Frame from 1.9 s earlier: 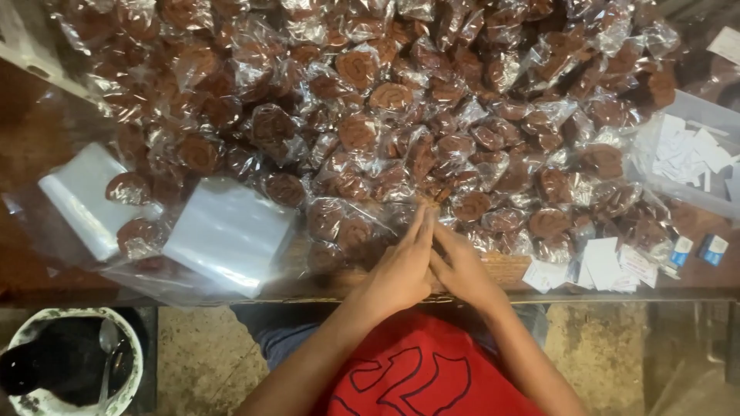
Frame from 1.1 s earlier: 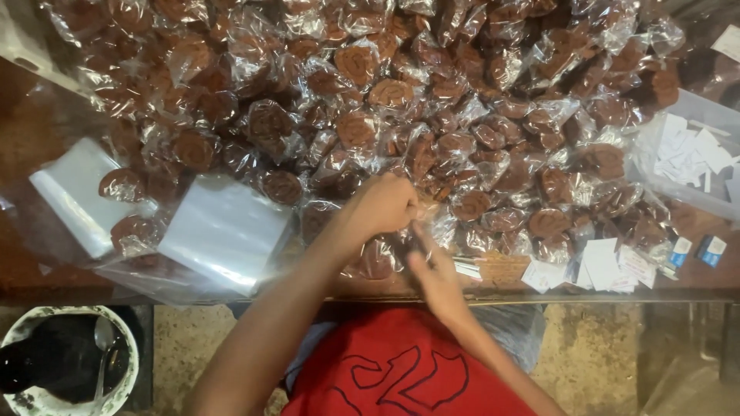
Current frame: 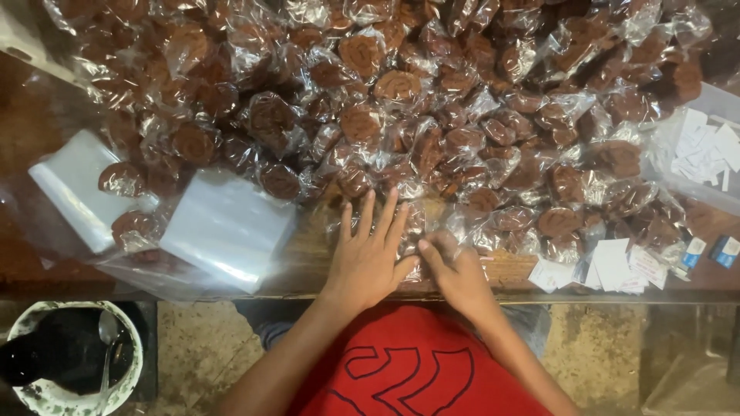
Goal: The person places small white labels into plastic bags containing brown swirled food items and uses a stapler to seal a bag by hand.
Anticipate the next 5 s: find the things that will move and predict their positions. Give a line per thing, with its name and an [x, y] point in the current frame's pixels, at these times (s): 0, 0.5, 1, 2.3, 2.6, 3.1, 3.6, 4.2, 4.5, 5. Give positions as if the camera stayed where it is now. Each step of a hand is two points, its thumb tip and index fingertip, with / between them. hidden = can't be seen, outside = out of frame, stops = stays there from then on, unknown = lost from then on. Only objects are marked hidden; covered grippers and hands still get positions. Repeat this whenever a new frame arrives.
blank white label: [612, 262] [612, 262] [612, 262] [612, 262] [612, 262] [612, 262] [612, 262] [617, 267] [615, 253] [597, 244]
left hand: [418, 259]/[404, 206] [420, 256]/[407, 206] [416, 254]/[410, 207] [417, 271]/[400, 219] [417, 276]/[395, 219] stops
right hand: [420, 247]/[417, 248] [438, 241]/[433, 237] [410, 254]/[407, 234] [398, 240]/[398, 230] [519, 171]/[526, 172] [498, 81]/[524, 52] [624, 251]/[646, 251] [578, 269]/[588, 267] [628, 270]/[625, 303] [685, 277]/[678, 275]

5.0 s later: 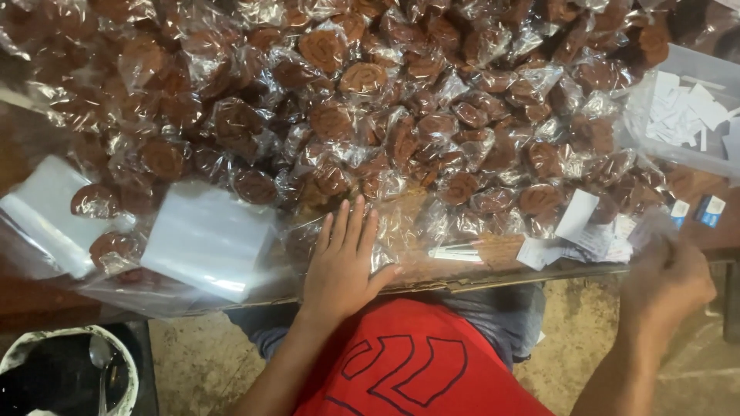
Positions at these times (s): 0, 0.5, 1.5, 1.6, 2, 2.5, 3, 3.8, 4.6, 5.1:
clear bag filled with brown swirl cakes: [353, 240] [353, 243] [351, 241] [353, 241] [350, 250] [345, 251] [374, 248] [382, 277] [381, 272] [389, 279]
white printed label: [650, 229] [412, 225] [389, 237] [389, 238] [359, 242] [342, 247] [367, 244] hidden hidden hidden
left hand: [400, 268]/[374, 210] [392, 262]/[350, 205] [354, 249]/[331, 209] [356, 249]/[332, 209] [326, 249]/[297, 200] [299, 242]/[301, 197] [390, 255]/[361, 208] [385, 294]/[380, 249] [373, 319]/[364, 307] [402, 299]/[393, 282]
right hand: [663, 241]/[658, 240] [427, 222]/[416, 217] [397, 229]/[396, 222] [384, 244]/[393, 230] [368, 243]/[375, 230] [361, 243]/[357, 235] [403, 241]/[403, 249] [422, 275]/[415, 278] [434, 250]/[447, 236] [387, 300]/[403, 309]

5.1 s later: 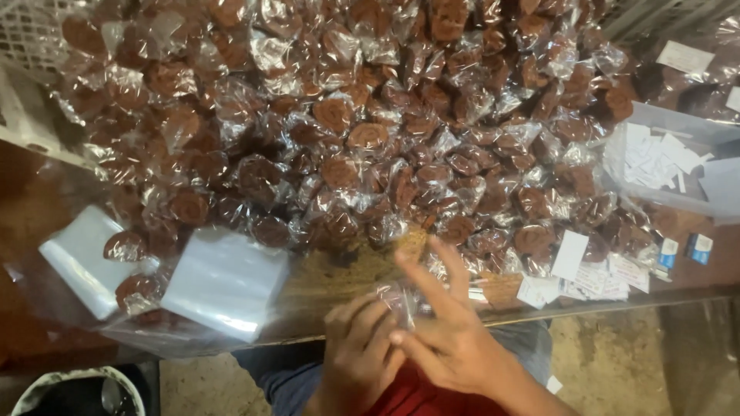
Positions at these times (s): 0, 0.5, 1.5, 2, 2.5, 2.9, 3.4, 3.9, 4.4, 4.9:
clear bag filled with brown swirl cakes: [391, 314] [399, 316] [398, 315] [402, 314] [406, 316] [405, 306] [405, 300] [391, 308] stops
small metal stapler: [473, 292] [473, 292] [473, 292] [473, 292] [469, 292] [467, 292] [476, 272] [437, 330] [429, 334] [421, 340]
left hand: [403, 334]/[394, 318] [407, 334]/[394, 325] [393, 317]/[385, 317] [401, 332]/[403, 312] [386, 321]/[390, 305] [398, 322]/[395, 313] [404, 315]/[400, 306] [408, 315]/[402, 307] [390, 325]/[376, 312] [396, 331]/[383, 319]
right hand: [388, 333]/[403, 342] [404, 358]/[402, 268] [405, 327]/[413, 310] [421, 320]/[427, 310] [408, 333]/[415, 325] [452, 288]/[441, 285] [481, 300]/[474, 290] [421, 329]/[409, 305] [399, 339]/[399, 312] [424, 325]/[398, 323]

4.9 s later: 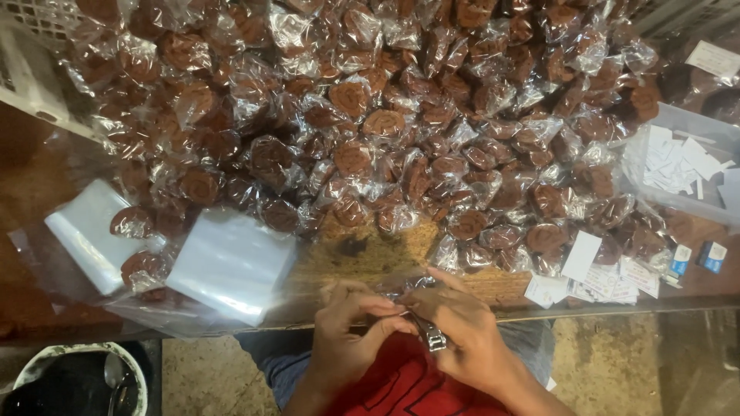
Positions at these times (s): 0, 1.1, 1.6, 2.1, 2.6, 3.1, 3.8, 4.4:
clear bag filled with brown swirl cakes: [395, 298] [392, 290] [481, 236] hidden hidden hidden hidden hidden
white printed label: hidden [387, 298] [479, 228] hidden hidden hidden hidden hidden
small metal stapler: [428, 332] hidden hidden [467, 284] stops
clear plastic bag: hidden hidden [232, 262] [230, 263] [252, 280] [387, 283] [397, 282] [383, 301]
left hand: [405, 321]/[392, 309] [393, 298]/[382, 276] [299, 276]/[269, 250] [263, 273]/[260, 268] [222, 290]/[195, 283] [332, 221]/[334, 223] [352, 246]/[344, 249] [356, 290]/[346, 281]
right hand: [434, 317]/[409, 314] [457, 305]/[471, 254] [513, 257]/[507, 234] [656, 145]/[668, 134] [492, 249]/[494, 234] [404, 335]/[390, 317] [425, 221]/[435, 212] [398, 212]/[395, 158]

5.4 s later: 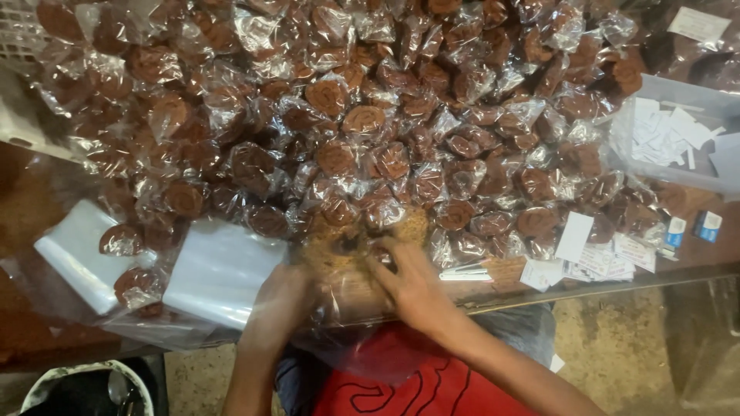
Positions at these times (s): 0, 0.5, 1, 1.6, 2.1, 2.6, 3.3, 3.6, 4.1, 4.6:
clear plastic bag: [358, 312] [365, 304] [381, 304] [388, 295] [386, 293] [384, 294] [380, 293] [379, 291] [372, 298] [362, 296]
wrapped brown swirl cake: hidden hidden [404, 244] [391, 269] [396, 277] [395, 280] [390, 275] [390, 274] [391, 300] [382, 307]
wrapped brown swirl cake: hidden hidden [460, 179] [460, 179] [460, 179] [458, 183] [413, 221] [391, 227] [366, 279] [355, 289]
left hand: [323, 302]/[314, 304] [322, 252]/[323, 269] [366, 281]/[367, 259] [371, 274]/[368, 247] [358, 274]/[371, 257] [358, 275]/[370, 258] [356, 274]/[367, 260] [356, 276]/[360, 255] [355, 272]/[359, 251] [367, 250]/[378, 243]
right hand: [371, 274]/[367, 262] [394, 274]/[382, 254] [399, 267]/[397, 229] [374, 305]/[383, 299] [438, 230]/[465, 209] [435, 210]/[444, 187] [416, 245]/[408, 210] [389, 240]/[390, 213] [360, 276]/[346, 268] [354, 297]/[349, 283]

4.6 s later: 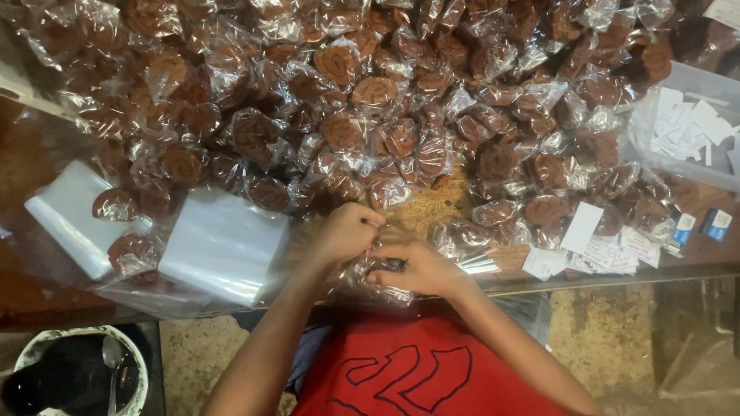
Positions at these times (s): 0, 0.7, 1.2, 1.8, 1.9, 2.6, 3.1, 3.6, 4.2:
clear plastic bag: [372, 277] [386, 258] [381, 239] [354, 249] [345, 248] stops
wrapped brown swirl cake: [391, 289] [390, 272] [402, 254] hidden hidden hidden hidden hidden hidden
wrapped brown swirl cake: [364, 269] [386, 237] [398, 222] hidden hidden hidden hidden hidden hidden
wrapped brown swirl cake: hidden hidden hidden hidden hidden hidden [596, 167] [477, 178] [402, 235]
left hand: [378, 230]/[389, 224] [375, 253]/[354, 218] [284, 238]/[286, 225] [399, 253]/[392, 216] [383, 251]/[390, 219] [371, 254]/[378, 223] [386, 244]/[376, 213] [379, 261]/[396, 232] [377, 255]/[376, 256]
right hand: [365, 277]/[360, 262] [404, 231]/[395, 241] [444, 238]/[429, 240] [497, 164]/[531, 165] [490, 170]/[520, 167] [490, 169]/[490, 161] [577, 160]/[607, 141] [453, 196]/[467, 172] [412, 257]/[399, 228]

